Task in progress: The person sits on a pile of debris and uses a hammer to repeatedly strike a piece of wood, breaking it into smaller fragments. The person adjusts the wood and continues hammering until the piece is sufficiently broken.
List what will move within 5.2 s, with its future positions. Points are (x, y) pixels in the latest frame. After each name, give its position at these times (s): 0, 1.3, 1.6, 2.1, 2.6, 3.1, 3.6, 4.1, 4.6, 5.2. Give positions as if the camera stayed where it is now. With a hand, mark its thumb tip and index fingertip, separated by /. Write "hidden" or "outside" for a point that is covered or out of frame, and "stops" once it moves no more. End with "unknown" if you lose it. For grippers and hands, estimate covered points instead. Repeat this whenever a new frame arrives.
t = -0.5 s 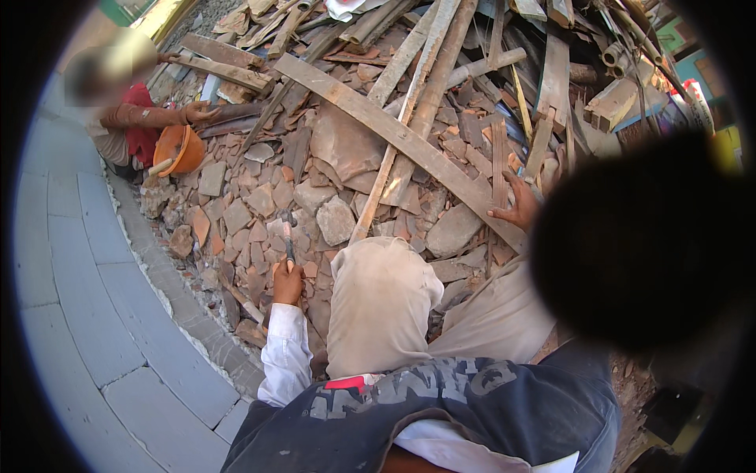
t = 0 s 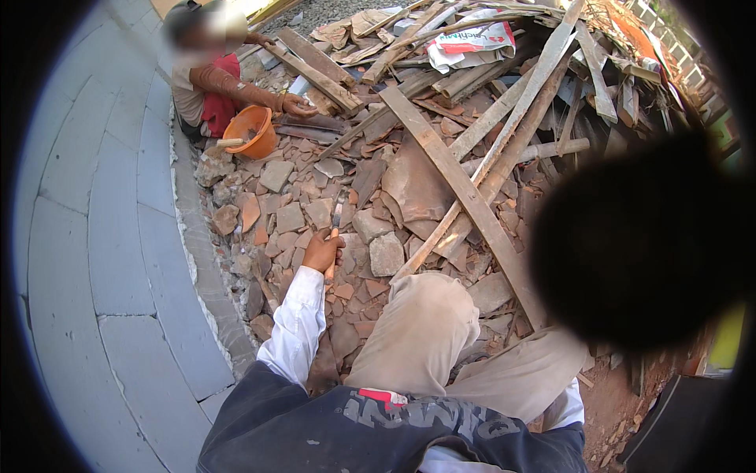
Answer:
claw hammer with orange handle: (334, 234) (346, 294) (346, 289) (516, 143) (559, 183) (555, 181) (550, 183) (566, 190) (572, 196) (559, 197)
flat brown wooden plank: (469, 197) (368, 72) (317, 69) stops
left hand: (340, 241)/(335, 231) (355, 315)/(329, 290) (351, 300)/(326, 273) (517, 198)/(485, 126) (545, 232)/(538, 217) (533, 228)/(526, 219) (531, 231)/(526, 221) (545, 240)/(539, 230) (527, 179)/(535, 179) (526, 189)/(536, 191)
right hand: (539, 343)/(558, 319) (420, 148)/(440, 134) (395, 143)/(403, 101) (531, 135)/(499, 138) (566, 157)/(557, 163) (552, 158)/(552, 166) (546, 161)/(548, 168) (558, 169)/(562, 176) (572, 167)/(575, 174) (552, 171)/(555, 176)

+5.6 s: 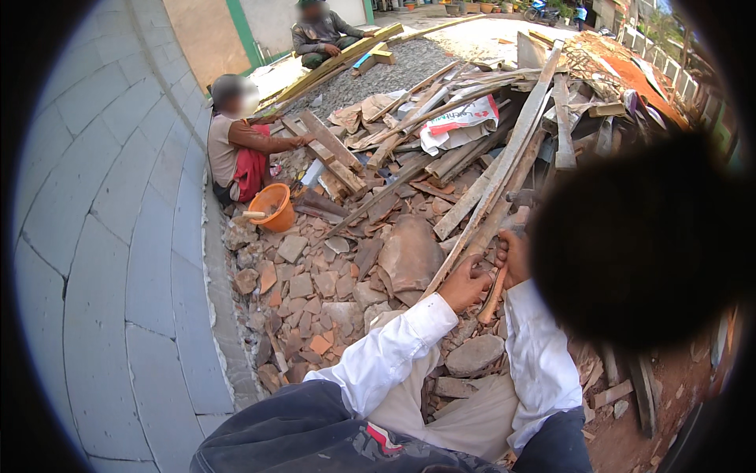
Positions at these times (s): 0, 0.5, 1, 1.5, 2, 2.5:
claw hammer with orange handle: (507, 254) (491, 212) (516, 325) (546, 362) (579, 406) hidden
left hand: (492, 275)/(485, 261) (489, 275)/(491, 272) (495, 374)/(480, 366) (281, 413)/(286, 404) (204, 401)/(211, 393) (129, 253)/(129, 250)
right hand: (502, 230)/(506, 233) (476, 233)/(484, 231) (506, 328)/(504, 328) (571, 471)/(572, 471) (569, 429)/(570, 436) (464, 340)/(466, 350)

